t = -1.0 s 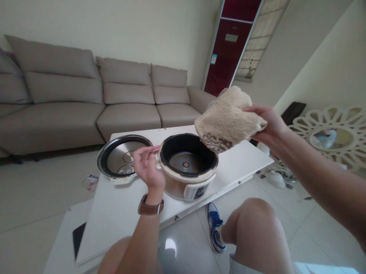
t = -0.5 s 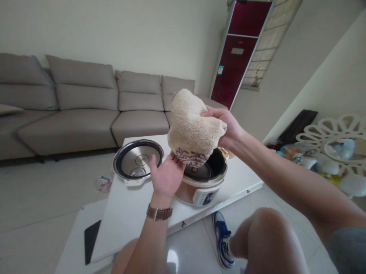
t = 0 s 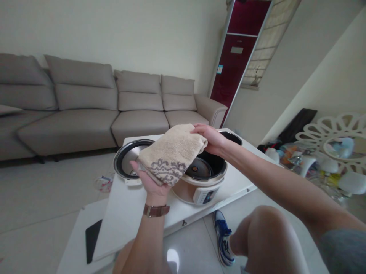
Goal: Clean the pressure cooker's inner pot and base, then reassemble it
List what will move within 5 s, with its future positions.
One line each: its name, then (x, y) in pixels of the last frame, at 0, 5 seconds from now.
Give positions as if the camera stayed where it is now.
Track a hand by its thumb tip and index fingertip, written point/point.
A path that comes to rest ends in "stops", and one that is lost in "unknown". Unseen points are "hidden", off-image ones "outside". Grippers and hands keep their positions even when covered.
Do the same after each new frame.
beige patterned towel: (170, 154) (200, 149)
left hand: (138, 161)/(159, 149) (196, 142)/(193, 137)
right hand: (190, 132)/(191, 129) (228, 156)/(227, 159)

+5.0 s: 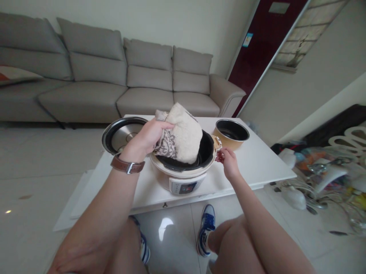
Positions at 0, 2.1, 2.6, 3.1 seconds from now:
beige patterned towel: (180, 135) (196, 145) (193, 143) (200, 97)
left hand: (175, 126)/(175, 120) (204, 141)/(205, 137) (200, 136)/(199, 131) (193, 122)/(202, 114)

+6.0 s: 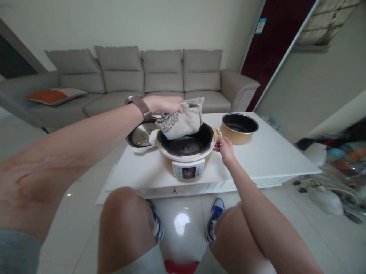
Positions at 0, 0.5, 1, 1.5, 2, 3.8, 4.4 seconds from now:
beige patterned towel: hidden (193, 144) (181, 131) (191, 146) (191, 131) (243, 172) (235, 161)
right hand: (216, 136)/(218, 141) (216, 136)/(218, 141) (215, 136)/(218, 141) (216, 136)/(218, 142) (216, 135)/(218, 142) (295, 168)/(286, 167) (272, 164)/(270, 164)

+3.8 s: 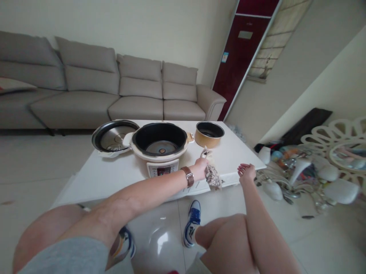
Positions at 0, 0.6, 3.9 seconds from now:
beige patterned towel: (212, 170) (206, 162) (206, 162)
gold inner pot with black lining: (209, 135) (209, 135) (165, 129)
left hand: (212, 160)/(211, 157) (207, 184)/(206, 185) (126, 113)/(122, 123)
right hand: (248, 165)/(242, 165) (233, 163)/(231, 163) unknown

